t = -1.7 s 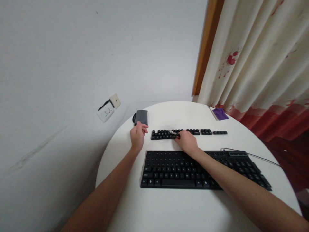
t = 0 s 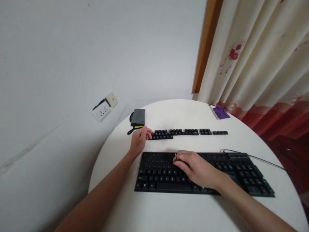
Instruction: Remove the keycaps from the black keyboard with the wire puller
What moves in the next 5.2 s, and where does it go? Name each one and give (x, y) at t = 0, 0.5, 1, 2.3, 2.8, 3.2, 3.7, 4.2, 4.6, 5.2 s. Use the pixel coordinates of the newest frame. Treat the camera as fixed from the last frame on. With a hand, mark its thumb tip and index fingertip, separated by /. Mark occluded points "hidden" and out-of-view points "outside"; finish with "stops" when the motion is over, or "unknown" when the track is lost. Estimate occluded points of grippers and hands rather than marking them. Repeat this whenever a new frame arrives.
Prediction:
wire keycap puller: (177, 158) (179, 151) (186, 144) (185, 144) (186, 143) (185, 144) (185, 146) (186, 144) (192, 142) (182, 153)
black keycap: hidden (179, 165) (178, 156) (175, 153) (174, 149) (174, 150) (174, 152) (175, 153) (172, 148) (172, 150)
left hand: (147, 126)/(153, 133) (148, 126)/(154, 134) (177, 160)/(180, 154) (175, 153)/(178, 153) (174, 152)/(177, 146) (176, 154)/(178, 146) (176, 155)/(179, 147) (175, 154)/(179, 154) (174, 151)/(174, 147) (175, 155)/(172, 150)
right hand: (175, 161)/(174, 168) (176, 154)/(179, 163) (182, 144)/(181, 153) (182, 143)/(179, 150) (184, 141)/(180, 148) (182, 145)/(178, 150) (181, 146)/(178, 152) (181, 143)/(180, 151) (187, 142)/(184, 146) (176, 154)/(172, 151)

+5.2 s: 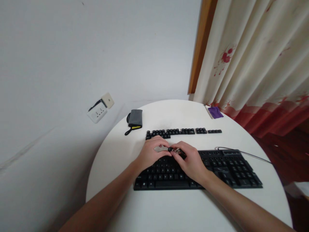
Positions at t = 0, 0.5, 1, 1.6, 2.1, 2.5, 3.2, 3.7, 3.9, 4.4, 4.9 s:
wire keycap puller: (179, 151) (179, 152) (178, 138) (174, 133) (175, 133) (175, 132) (193, 149) (191, 154) (190, 156) (187, 158) (191, 152)
black keycap: (170, 149) (171, 149) (176, 142) (173, 137) stops
left hand: (173, 154)/(170, 149) (171, 151)/(170, 144) (154, 133)/(159, 136) (149, 131)/(155, 136) (149, 131)/(155, 136) (150, 131)/(155, 137) (152, 132)/(157, 138) stops
right hand: (174, 153)/(170, 150) (175, 152)/(171, 150) (179, 143)/(180, 146) (177, 139)/(177, 140) (176, 138)/(176, 138) (176, 138)/(176, 139) (188, 146)/(186, 150) (185, 153)/(185, 159) (183, 154)/(184, 161) (181, 155)/(183, 163) (186, 152)/(186, 158)

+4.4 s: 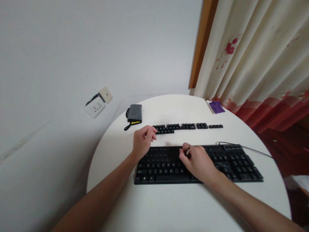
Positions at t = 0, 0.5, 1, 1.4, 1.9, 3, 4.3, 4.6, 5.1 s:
wire keycap puller: (187, 153) (191, 147) (188, 152) (191, 149) (194, 148) (189, 152) (188, 156) (189, 152) (189, 151)
black keycap: hidden hidden hidden (186, 159) (179, 149) (174, 151) (172, 159) (173, 152) (174, 153)
left hand: (152, 127)/(157, 133) (154, 128)/(158, 134) (155, 128)/(159, 134) (155, 128)/(159, 135) (169, 140)/(172, 137) (178, 158)/(178, 149) (176, 170)/(171, 158) (176, 159)/(175, 150) (175, 158)/(176, 149)
right hand: (181, 150)/(184, 158) (186, 147)/(187, 152) (182, 150)/(182, 156) (184, 146)/(185, 154) (185, 143)/(185, 150) (180, 148)/(179, 154) (177, 156)/(175, 161) (178, 150)/(175, 152) (178, 149)/(176, 153)

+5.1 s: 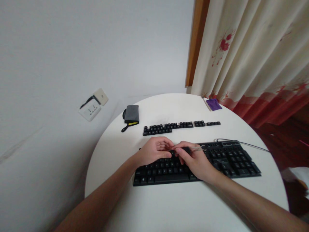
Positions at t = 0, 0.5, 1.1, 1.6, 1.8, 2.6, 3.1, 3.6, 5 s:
wire keycap puller: (186, 150) (188, 149) (195, 146) (182, 153) (183, 146) (181, 133) (177, 127) (176, 127) (194, 148)
black keycap: (171, 153) (173, 151) (171, 144) (173, 149) (176, 145) (177, 136) (174, 131) stops
left hand: (173, 157)/(173, 148) (175, 153)/(175, 146) (172, 147)/(172, 143) (174, 154)/(171, 147) (169, 138)/(169, 140) (148, 124)/(150, 129) (148, 124)/(151, 130) (149, 124)/(152, 130) (156, 130)/(158, 136)
right hand: (176, 149)/(173, 153) (180, 143)/(179, 153) (192, 137)/(186, 145) (174, 154)/(171, 151) (178, 147)/(176, 146) (179, 138)/(182, 139) (177, 133)/(178, 134) (177, 132)/(177, 134) (182, 150)/(188, 156)

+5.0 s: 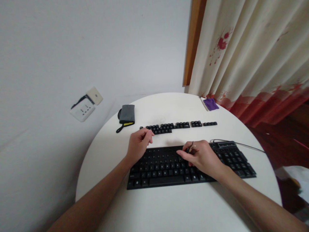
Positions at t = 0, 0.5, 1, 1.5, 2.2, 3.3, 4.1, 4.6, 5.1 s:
wire keycap puller: (189, 150) (184, 158) (190, 147) (189, 145) (188, 150) (184, 154) (188, 137) (181, 130) (177, 128)
black keycap: hidden hidden (184, 158) (174, 149) (171, 153) (170, 151) (180, 138) (177, 135) (174, 131)
left hand: (151, 131)/(153, 137) (151, 132)/(153, 137) (151, 132)/(153, 138) (165, 143)/(169, 142) (173, 158)/(174, 150) (172, 156)/(172, 151) (162, 140)/(160, 132) (150, 131)/(155, 132) (150, 131)/(154, 132)
right hand: (177, 152)/(184, 158) (175, 155)/(181, 162) (183, 147)/(183, 154) (183, 141)/(183, 150) (179, 148)/(177, 156) (176, 154)/(173, 151) (182, 141)/(182, 140) (179, 137)/(181, 135) (177, 133)/(178, 134)

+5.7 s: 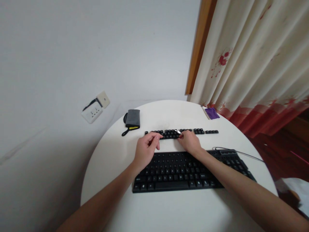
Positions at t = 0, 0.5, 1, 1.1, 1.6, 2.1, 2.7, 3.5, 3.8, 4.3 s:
wire keycap puller: (180, 133) (203, 138) (196, 148) (196, 151) (189, 149) (189, 157) (192, 146) (191, 154) (188, 153) (189, 152)
black keycap: hidden hidden hidden hidden hidden hidden (189, 161) (176, 156) stops
left hand: (159, 136)/(162, 138) (158, 135)/(161, 138) (160, 137)/(163, 139) (160, 137)/(163, 138) (161, 137)/(163, 140) (161, 138)/(164, 140) (162, 139)/(165, 141) (177, 158)/(179, 156) (178, 158)/(180, 161) (178, 164)/(179, 158)
right hand: (181, 138)/(181, 140) (203, 130)/(194, 136) (191, 153)/(192, 157) (191, 156)/(191, 161) (186, 151)/(190, 159) (188, 163)/(194, 169) (186, 146)/(186, 156) (184, 155)/(177, 154) (182, 153)/(177, 156) (182, 151)/(182, 162)

